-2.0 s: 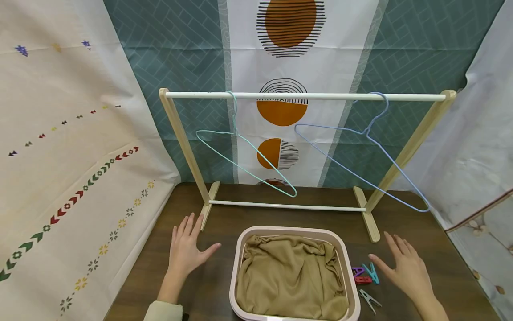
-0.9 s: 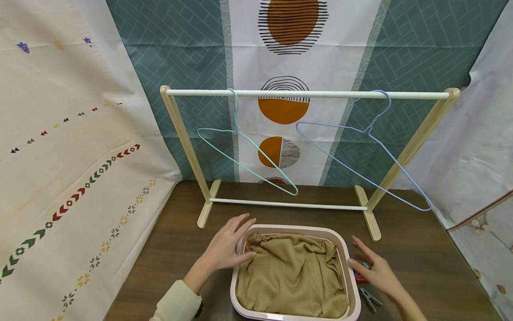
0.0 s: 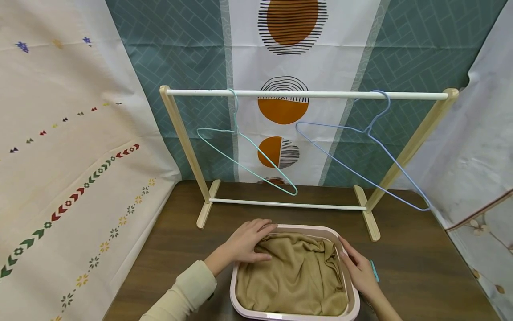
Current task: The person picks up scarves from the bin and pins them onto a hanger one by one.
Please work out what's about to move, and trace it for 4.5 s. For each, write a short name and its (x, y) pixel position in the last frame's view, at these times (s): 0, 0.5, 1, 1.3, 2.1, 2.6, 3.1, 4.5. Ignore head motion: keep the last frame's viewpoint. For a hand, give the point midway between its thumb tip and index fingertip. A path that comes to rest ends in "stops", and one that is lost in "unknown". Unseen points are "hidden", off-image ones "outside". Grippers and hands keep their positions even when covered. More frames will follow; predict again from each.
tan fringed scarf: (292, 275) (292, 275) (290, 263) (290, 263) (290, 262) (290, 261) (290, 261) (289, 256)
pink plastic bin: (294, 272) (293, 266) (292, 261) stops
left hand: (272, 243) (276, 241) (281, 243) (281, 251) (274, 251) (271, 255) (253, 245) (248, 221)

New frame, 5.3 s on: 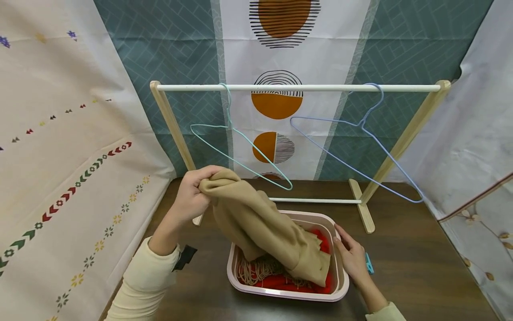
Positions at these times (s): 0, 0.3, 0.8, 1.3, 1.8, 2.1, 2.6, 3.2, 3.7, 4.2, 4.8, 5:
tan fringed scarf: (265, 226) (255, 222) (245, 218) (244, 222) (243, 229) (244, 231) (242, 234) (249, 230) (253, 232) (256, 232) (273, 207) (273, 211)
mint green hanger: (239, 144) (239, 144) (239, 144) (239, 144) (238, 146) (237, 146) (243, 139) (256, 147) (266, 157) (275, 169) (279, 168) (269, 188)
left hand: (223, 178) (204, 167) (186, 158) (188, 161) (191, 162) (201, 163) (203, 165) (229, 158) (238, 160) (249, 164) (241, 131) (251, 124)
right hand: (334, 232) (333, 232) (327, 216) (283, 178) (263, 174) (261, 170) (275, 171) (298, 184) (310, 192) (328, 202) (330, 214) (330, 218)

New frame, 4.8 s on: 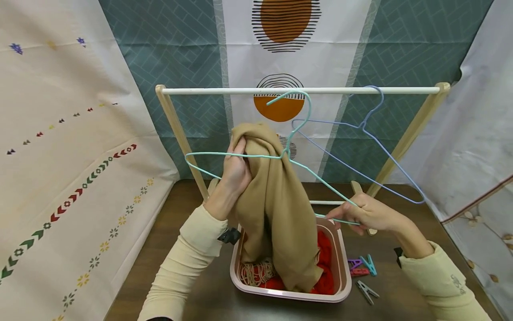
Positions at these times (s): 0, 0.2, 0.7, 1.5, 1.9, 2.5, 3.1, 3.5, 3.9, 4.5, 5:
tan fringed scarf: (276, 207) (275, 211) (275, 227) (276, 239) (278, 238) (273, 223) (267, 217) (263, 218) (264, 229) (268, 236) (269, 236)
mint green hanger: (281, 169) (272, 188) (277, 186) (279, 184) (275, 185) (284, 171) (289, 168) (288, 172) (286, 176) (283, 180) (279, 179)
left hand: (244, 133) (254, 126) (265, 164) (228, 210) (252, 220) (253, 177) (249, 164) (247, 166) (251, 179) (295, 216) (288, 210)
right hand: (332, 214) (332, 218) (332, 220) (333, 217) (332, 216) (338, 211) (347, 215) (349, 215) (347, 214) (344, 215) (341, 215)

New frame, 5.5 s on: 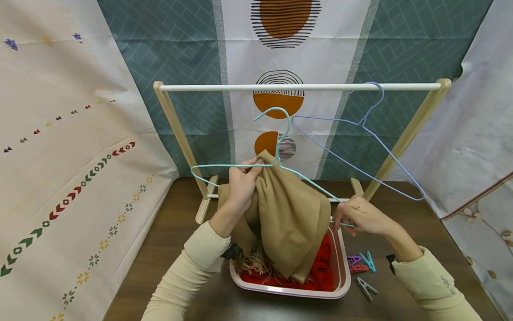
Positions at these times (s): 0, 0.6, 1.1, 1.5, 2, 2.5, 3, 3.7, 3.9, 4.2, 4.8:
tan fringed scarf: (280, 217) (278, 227) (277, 224) (277, 224) (274, 219) (278, 214) (280, 214) (283, 209) (281, 209) (279, 209) (282, 204)
mint green hanger: (275, 176) (276, 176) (280, 171) (279, 171) (279, 170) (289, 163) (291, 160) (291, 154) (293, 148) (293, 153) (295, 144)
left hand: (263, 160) (272, 179) (219, 179) (228, 190) (223, 185) (215, 175) (210, 170) (205, 163) (200, 163) (197, 161) (200, 158)
right hand: (336, 218) (338, 210) (339, 201) (339, 200) (335, 211) (357, 200) (359, 194) (362, 190) (357, 189) (359, 193) (366, 178)

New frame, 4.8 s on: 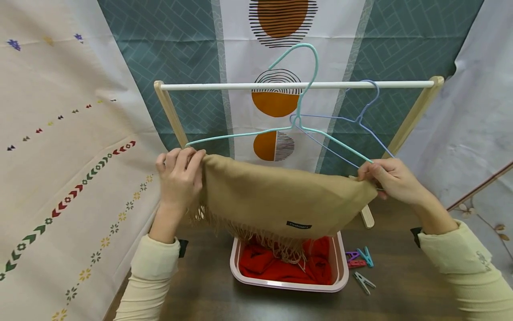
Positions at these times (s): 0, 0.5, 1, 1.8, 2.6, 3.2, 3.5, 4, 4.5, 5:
tan fringed scarf: (281, 200) (273, 198) (264, 191) (275, 199) (278, 199) (283, 205) (283, 205) (281, 209) (279, 213) (283, 210)
mint green hanger: (293, 141) (285, 138) (281, 131) (273, 135) (288, 139) (288, 143) (292, 145) (290, 148) (285, 157) (285, 155)
left hand: (200, 155) (277, 225) (289, 213) (305, 219) (200, 178) (221, 204) (208, 190) (211, 189) (208, 183) (208, 181)
right hand: (362, 173) (355, 168) (351, 164) (337, 163) (355, 165) (353, 166) (357, 169) (350, 174) (351, 190) (352, 174)

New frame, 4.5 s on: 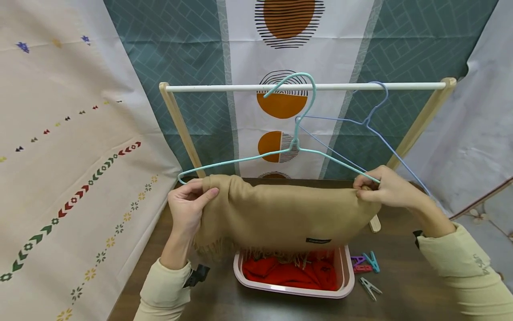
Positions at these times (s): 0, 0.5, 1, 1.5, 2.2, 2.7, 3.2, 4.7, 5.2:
tan fringed scarf: (284, 217) (288, 213) (283, 212) (286, 213) (288, 219) (286, 218) (286, 212) (280, 198) (283, 203)
mint green hanger: (290, 160) (290, 158) (280, 150) (285, 150) (289, 156) (289, 157) (284, 145) (276, 133) (281, 144)
left hand: (212, 186) (213, 184) (208, 182) (203, 185) (210, 175) (206, 165) (199, 157) (193, 151) (198, 158)
right hand: (358, 194) (359, 177) (358, 167) (361, 164) (359, 171) (352, 192) (360, 180) (361, 240) (364, 251)

